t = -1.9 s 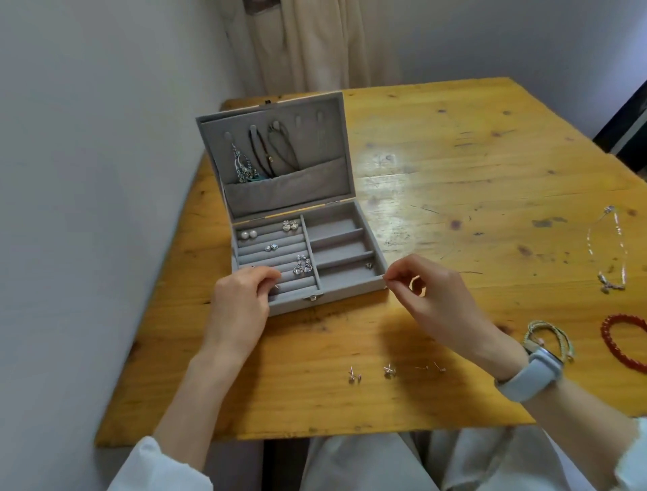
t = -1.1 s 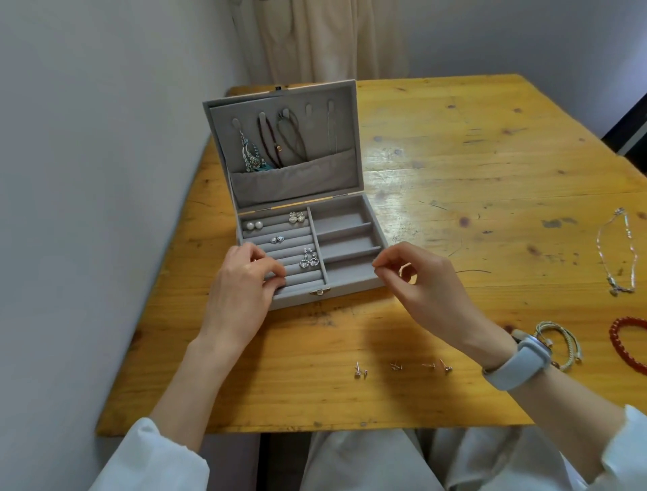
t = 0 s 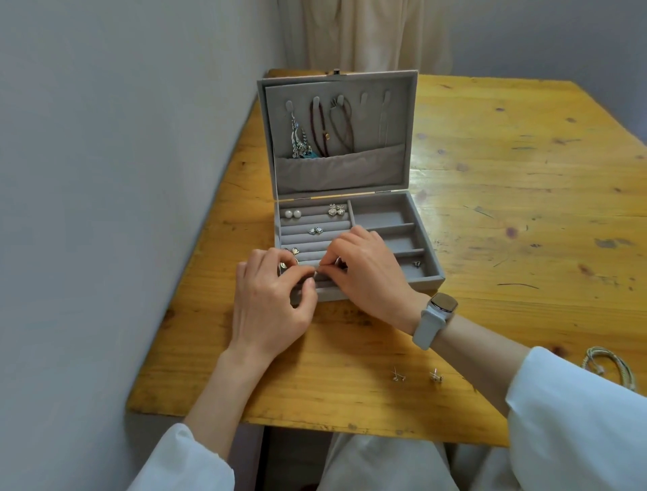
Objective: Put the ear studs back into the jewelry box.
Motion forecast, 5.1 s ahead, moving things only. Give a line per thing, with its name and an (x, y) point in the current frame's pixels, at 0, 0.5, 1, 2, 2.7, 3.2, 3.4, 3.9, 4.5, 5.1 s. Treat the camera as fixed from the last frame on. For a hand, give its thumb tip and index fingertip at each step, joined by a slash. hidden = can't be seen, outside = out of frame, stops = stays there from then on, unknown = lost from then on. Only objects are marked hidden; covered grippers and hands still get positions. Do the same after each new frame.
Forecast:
tiny silver ear stud: (395, 376) (395, 376) (395, 376) hidden (299, 282) stops
tiny silver ear stud: (402, 378) (402, 378) (402, 378) (403, 320) (385, 307) (361, 287) (322, 271) (314, 276) (303, 282) (302, 280)
left hand: (309, 276)/(309, 270) (312, 274)/(316, 267) (335, 304)/(335, 290) (398, 361)/(392, 362) (295, 272)/(301, 280) (287, 272)/(293, 261) (289, 281)/(296, 275) (287, 289)/(287, 281) (286, 291)/(290, 284) (285, 289)/(288, 271)
right hand: (320, 266)/(326, 266) (345, 269)/(330, 267) (374, 287)/(359, 285) (402, 318)/(402, 318) (389, 302)/(387, 304) (360, 279)/(361, 279) (328, 262)/(325, 262) (309, 271)/(306, 270) (326, 278)/(307, 284) (359, 273)/(339, 267)

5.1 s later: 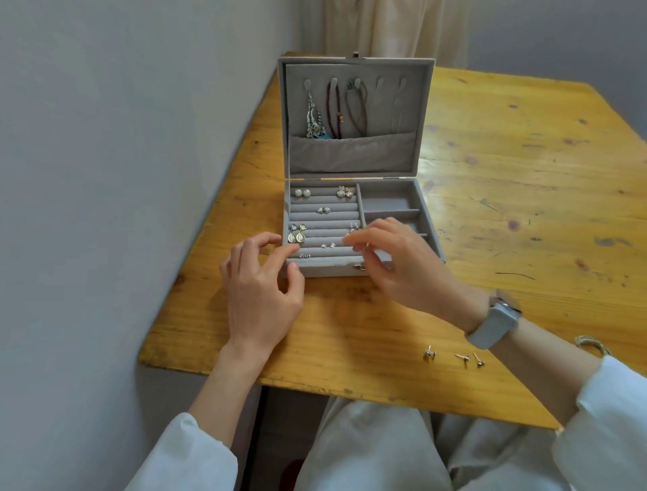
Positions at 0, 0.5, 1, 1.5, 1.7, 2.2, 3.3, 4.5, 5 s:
long-post ear stud: (463, 358) (463, 358) (416, 296) (369, 235) (362, 243) hidden hidden hidden (358, 256)
long-post ear stud: (478, 360) (478, 349) (479, 337) (430, 291) (423, 287) (423, 284) (384, 244) (359, 256) (363, 256)
left hand: (293, 261)/(296, 247) (468, 348)/(459, 340) (467, 338)/(465, 337) (361, 241)/(375, 233) (354, 247)/(367, 241) (353, 244)/(363, 253) (359, 263)/(359, 252) (349, 274)/(350, 254) (348, 263)/(351, 250)
right hand: (365, 251)/(346, 245) (472, 360)/(477, 347) (475, 332)/(473, 333) (430, 289)/(429, 292) (421, 284)/(421, 286) (422, 280)/(421, 282) (383, 238)/(381, 244) (383, 256)/(367, 256) (412, 257)/(387, 246)

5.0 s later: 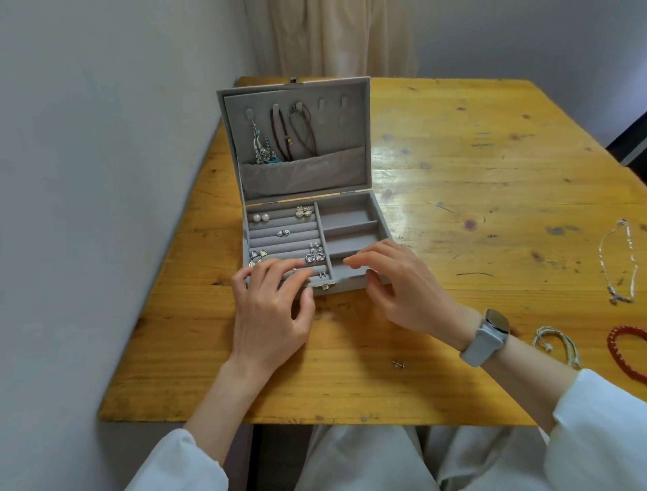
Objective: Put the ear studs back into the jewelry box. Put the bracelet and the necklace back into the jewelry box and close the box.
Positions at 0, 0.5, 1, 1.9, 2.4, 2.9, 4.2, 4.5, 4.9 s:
thin charm bracelet: outside outside outside outside outside (511, 200) (356, 238) (345, 243) (345, 243)
left hand: (309, 284)/(313, 270) (508, 245)/(500, 221) (539, 248)/(522, 218) (540, 248)/(521, 220) (540, 249)/(521, 221) (460, 191)/(509, 225) (346, 231)/(336, 231) (341, 213)/(338, 213) (537, 276)/(533, 255)
right hand: (370, 271)/(346, 261) (561, 259)/(543, 245) (638, 222)/(644, 216) outside outside (535, 185)/(513, 179) (379, 223)/(375, 226) (382, 217)/(375, 217) (584, 264)/(571, 254)

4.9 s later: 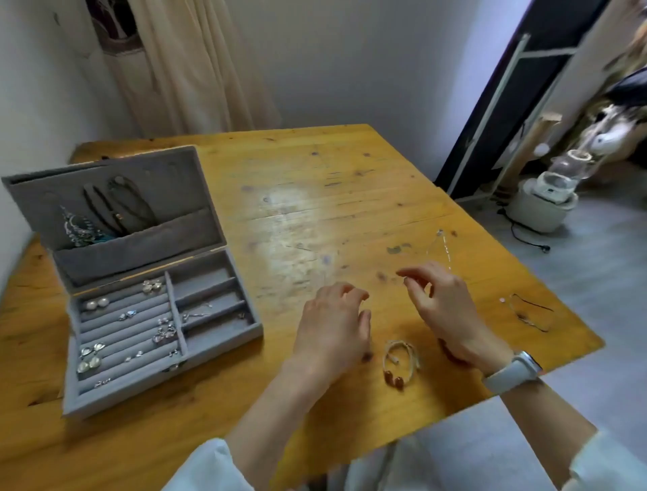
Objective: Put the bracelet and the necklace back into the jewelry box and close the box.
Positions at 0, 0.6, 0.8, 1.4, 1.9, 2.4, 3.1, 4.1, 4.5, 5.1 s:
red bead bracelet: (453, 354) (446, 316) (433, 286) (263, 256) (200, 278) stops
pale green cord bracelet: (400, 363) (400, 363) (404, 366) (198, 283) (132, 308) (157, 296) (204, 271) (203, 277) stops
silver chain necklace: (444, 249) (444, 249) (444, 249) (444, 249) (444, 249) (444, 249) (444, 249) (444, 249) (443, 253) (426, 258)
left hand: (369, 301)/(367, 281) (402, 319)/(404, 306) (398, 338)/(394, 336) (193, 257)/(211, 260) (133, 294)/(139, 289) (151, 283)/(135, 273) (188, 262)/(187, 263) (362, 278)/(362, 261) (392, 293)/(386, 270) (417, 234)/(445, 258)
right hand: (405, 280)/(394, 273) (446, 294)/(444, 292) (438, 275)/(437, 268) (280, 243)/(270, 238) (219, 254)/(214, 252) (159, 285)/(164, 292) (217, 256)/(212, 258) (407, 288)/(401, 279) (435, 285)/(435, 284) (451, 203)/(439, 200)

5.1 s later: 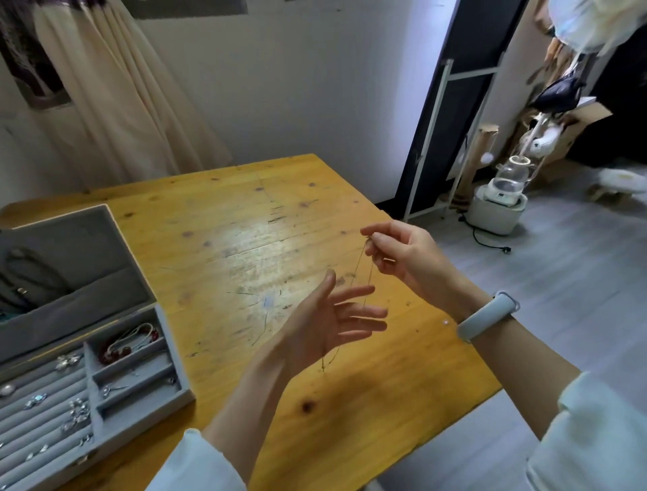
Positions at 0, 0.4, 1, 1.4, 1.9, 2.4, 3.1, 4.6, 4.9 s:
silver chain necklace: (354, 294) (344, 235) (336, 213) (331, 213) stops
thin dark chain bracelet: hidden hidden hidden hidden (470, 332) (433, 283) (352, 221) (338, 218) (338, 218)
left hand: (341, 271)/(376, 290) (316, 247)/(319, 250) (307, 214)/(301, 208) (333, 229)/(328, 210) (405, 310)/(390, 285) (386, 269)/(394, 269) (337, 227)/(338, 225) (137, 434)/(144, 414) (141, 471)/(151, 445)
right hand: (372, 235)/(359, 234) (382, 211)/(376, 210) (365, 193)/(365, 195) (399, 207)/(393, 202) (470, 318)/(471, 316) (418, 270)/(412, 268) (366, 209)/(361, 207) outside/(174, 479) (190, 489)/outside

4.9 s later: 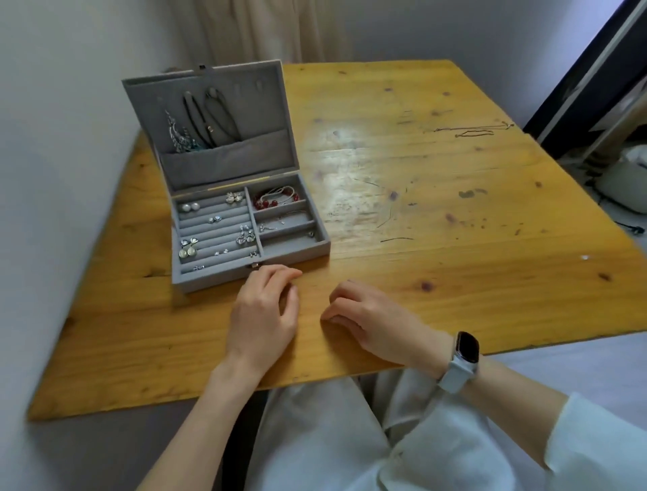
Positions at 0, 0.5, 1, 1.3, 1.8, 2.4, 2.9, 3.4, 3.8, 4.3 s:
grey jewelry box: (235, 183) (235, 183) (235, 183) (235, 183) (235, 183) (246, 192) (244, 191) (252, 221) (247, 222) (237, 205)
pair of silver ear studs: (323, 320) (497, 161) (509, 143) (512, 142) (510, 145) (510, 145) (510, 145) (510, 145) (510, 145) hidden
left hand: (295, 287)/(300, 274) (447, 193)/(446, 174) (451, 172)/(436, 149) (451, 172)/(435, 149) (442, 173)/(435, 158) (212, 125)/(215, 108) (147, 115)/(133, 79) (195, 269)/(195, 243) (212, 281)/(158, 239) (222, 278)/(149, 260)
right hand: (329, 312)/(325, 315) (498, 162)/(493, 165) (514, 139)/(507, 142) (512, 140)/(511, 135) (511, 159)/(507, 146) (263, 69)/(259, 53) (232, 63)/(231, 67) (287, 226)/(280, 219) (275, 274)/(265, 268) (254, 246)/(240, 209)

